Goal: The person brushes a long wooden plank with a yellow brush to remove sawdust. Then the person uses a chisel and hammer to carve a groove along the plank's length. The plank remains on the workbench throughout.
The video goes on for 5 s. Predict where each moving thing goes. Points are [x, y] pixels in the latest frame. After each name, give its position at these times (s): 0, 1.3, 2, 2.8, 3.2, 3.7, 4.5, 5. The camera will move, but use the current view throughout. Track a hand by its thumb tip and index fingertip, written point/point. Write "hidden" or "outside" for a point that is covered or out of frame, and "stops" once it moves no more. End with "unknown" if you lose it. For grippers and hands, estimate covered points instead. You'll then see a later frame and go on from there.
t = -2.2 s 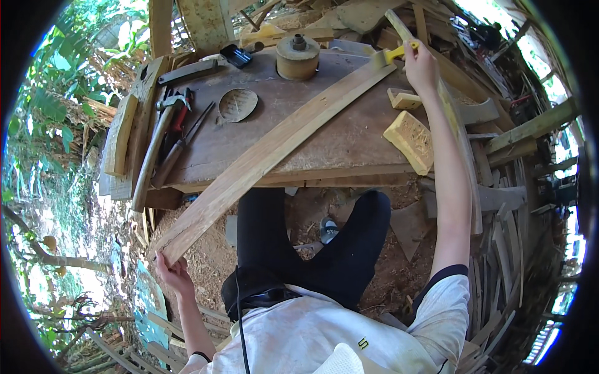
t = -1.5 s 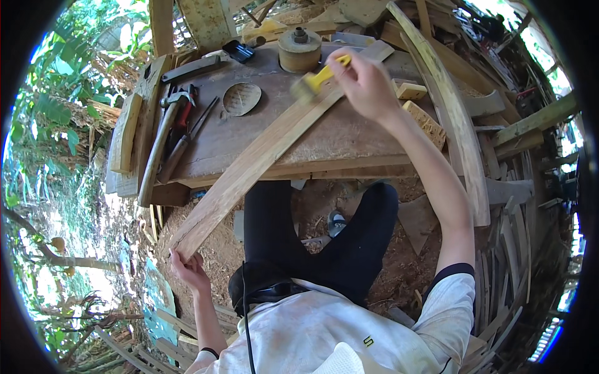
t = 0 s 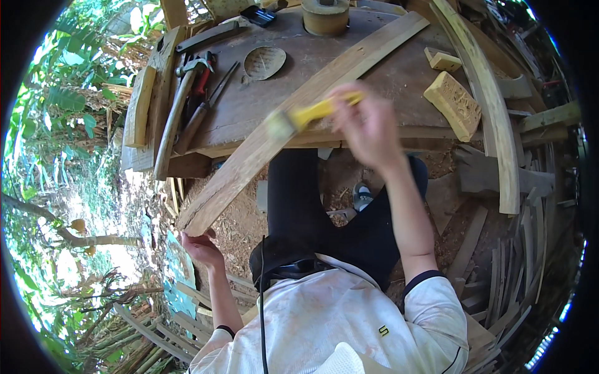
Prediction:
long flat wooden plank: [292, 110] [285, 105] [272, 99] [228, 94] [241, 96] [254, 101] [271, 103] [291, 104]
yellow-handled brush: [309, 113] [372, 95] [323, 136] [338, 76] [364, 35] [360, 20] [374, 0] [310, 107]
left hand: [178, 234]/[188, 220] [211, 220]/[207, 209] [187, 238]/[192, 230] [121, 307]/[114, 272] [122, 273]/[131, 267] [158, 259]/[162, 256] [168, 252]/[176, 249] [191, 223]/[207, 241]
right hand: [336, 102]/[332, 97] [386, 109]/[389, 103] [358, 134]/[353, 119] [362, 84]/[353, 68] [390, 27]/[380, 28] outside/[379, 5] outside [330, 89]/[331, 86]

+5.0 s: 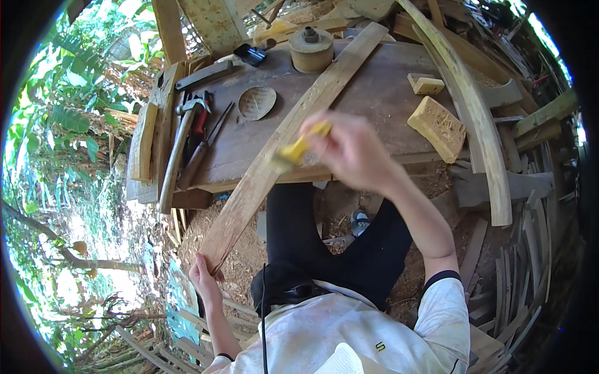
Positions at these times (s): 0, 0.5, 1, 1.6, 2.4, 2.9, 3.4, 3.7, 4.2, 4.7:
long flat wooden plank: [284, 140] [291, 134] [287, 135] [281, 138] [260, 144] [252, 125] [236, 120] [234, 125] [231, 142] [236, 136]
yellow-handled brush: [297, 149] [227, 251] [255, 220] [266, 186] [308, 117] [356, 50] [314, 61] [356, 34] [366, 49] [377, 82]
left hand: [193, 253]/[209, 271] [194, 280]/[197, 242] [212, 261]/[208, 253] [215, 262]/[213, 258] [185, 283]/[185, 270] [136, 302]/[141, 279] [104, 327]/[100, 297] [107, 325]/[103, 293] [107, 318]/[112, 292] [106, 305]/[112, 288]
right hand: [314, 131]/[315, 128] [248, 249]/[245, 241] [276, 212]/[274, 202] [281, 185]/[280, 175] [335, 108]/[333, 106] [360, 50]/[359, 44] [334, 67]/[331, 56] [372, 27]/[369, 26] [370, 49]/[369, 47] [384, 89]/[382, 88]

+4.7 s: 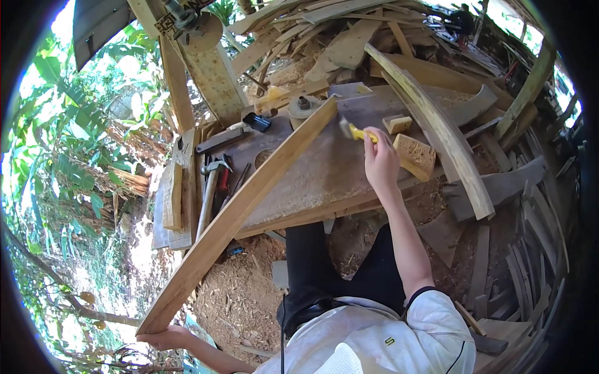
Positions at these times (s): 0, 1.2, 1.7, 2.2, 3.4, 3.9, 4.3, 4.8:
long flat wooden plank: [255, 190] [275, 191] [291, 182] [317, 138] [317, 138] [317, 138] [317, 138] [301, 163]
yellow-handled brush: [357, 133] [382, 119] [382, 92] [372, 86] [374, 84] [376, 84] [360, 81] [357, 86]
left hand: [136, 338]/[141, 325] [173, 312]/[182, 306] [191, 315]/[208, 301] [312, 254]/[310, 251] [350, 158]/[345, 140] [352, 157]/[346, 139] [353, 160]/[346, 139] [360, 166]/[349, 135]
right hand: [363, 138]/[361, 137] [384, 96]/[390, 102] [370, 82]/[373, 90] [372, 73]/[376, 79] [381, 79]/[383, 80] [382, 80]/[383, 79] [363, 82]/[363, 81] [361, 84]/[359, 83]

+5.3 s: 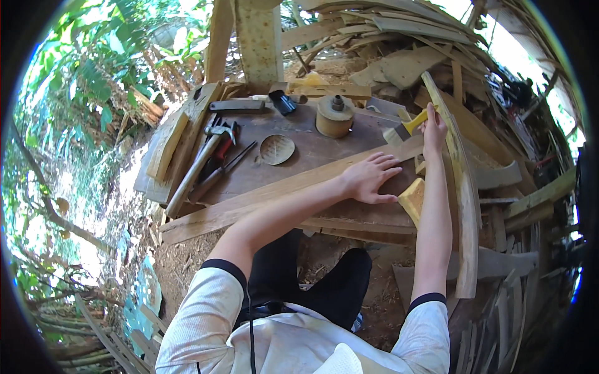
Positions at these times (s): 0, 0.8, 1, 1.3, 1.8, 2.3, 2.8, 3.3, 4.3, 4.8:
yellow-handled brush: [410, 125] [394, 151] [393, 151] [393, 149] [394, 152] [394, 152] [405, 160] stops
claw hammer with wooden handle: [197, 166] [197, 166] [197, 166] [197, 166] [197, 166] [201, 164] [186, 152] [351, 215] [362, 202] [362, 201]
chisel with wooden handle: [222, 172] [222, 172] [222, 172] [222, 172] [222, 172] [222, 172] [222, 172] [222, 172] [236, 171] [270, 204]
left hand: [396, 201]/[399, 166] [231, 178]/[223, 166] [243, 185]/[235, 169] [278, 178]/[272, 156] [228, 178]/[213, 163] [189, 189]/[177, 192] [190, 213]/[191, 208] [255, 218]/[246, 204] [231, 187]/[218, 174] [278, 197]/[278, 187]
right hand: [430, 102]/[423, 110] [396, 123]/[403, 126] [396, 123]/[403, 126] [395, 122]/[402, 126] [397, 122]/[402, 125] [397, 122]/[402, 125] [371, 112]/[360, 109] [355, 194]/[346, 191] [364, 182]/[358, 176] [362, 184]/[357, 176]

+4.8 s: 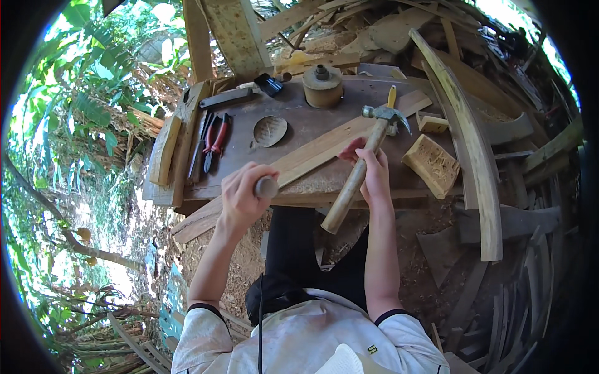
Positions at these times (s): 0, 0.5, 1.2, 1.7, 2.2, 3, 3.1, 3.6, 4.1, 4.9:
long flat wooden plank: [298, 163] [298, 161] [291, 143] stops
yellow-handled brush: [391, 100] [391, 100] [391, 100] [391, 100] [372, 78] [397, 100] stops
claw hammer with wooden handle: [361, 166] [361, 167] [363, 167] [366, 167] [383, 167] [376, 165] [374, 165] [371, 161] [366, 156] [358, 166]
chisel with wooden handle: [265, 186] [263, 185] [261, 169] [274, 166] [292, 132] [327, 75] [317, 88] [341, 152] [338, 157] [347, 140]
left hand: [272, 177]/[268, 166] [287, 183]/[277, 166] [282, 161]/[273, 149] [312, 152]/[305, 143] [371, 104]/[365, 102] [359, 84]/[350, 87] [341, 96]/[332, 96] [364, 164]/[354, 148] [359, 178]/[357, 166] [359, 159]/[365, 132]
right hand: [360, 149]/[353, 142] [360, 149]/[353, 141] [359, 151]/[353, 144] [366, 149]/[362, 141] [371, 150]/[372, 142] [370, 147]/[370, 141] [368, 147]/[368, 140] [368, 144]/[364, 138] [373, 144]/[366, 139] [372, 142]/[367, 131]

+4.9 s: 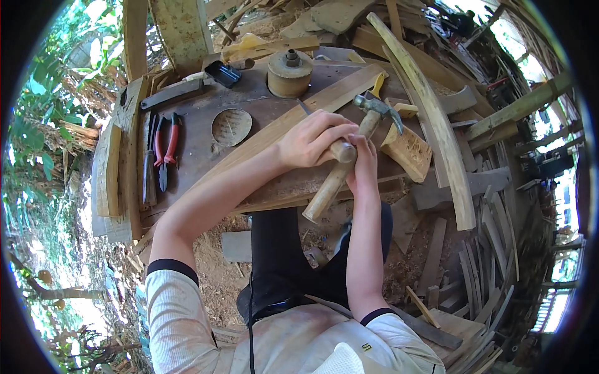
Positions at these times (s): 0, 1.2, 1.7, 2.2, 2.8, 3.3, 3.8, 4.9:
claw hammer with wooden handle: [346, 163] [330, 141] [352, 149] [378, 234] [369, 256] [360, 255] [350, 251] [366, 260]
chisel with wooden handle: [327, 135] [322, 167] [322, 162] [323, 161] [325, 165] [325, 167] [318, 157] [325, 162]
left hand: [346, 155]/[356, 128] [351, 190]/[334, 180] [347, 181]/[336, 173] [346, 171]/[335, 170] [344, 186]/[338, 180] [345, 190]/[338, 184] [342, 167]/[327, 170] [342, 181]/[339, 177]
right hand: [350, 134]/[341, 122] [320, 131]/[312, 124] [360, 125]/[344, 117] [386, 240]/[366, 222] [341, 276]/[351, 245] [339, 281]/[349, 252] [328, 262]/[341, 238] [332, 273]/[349, 253]

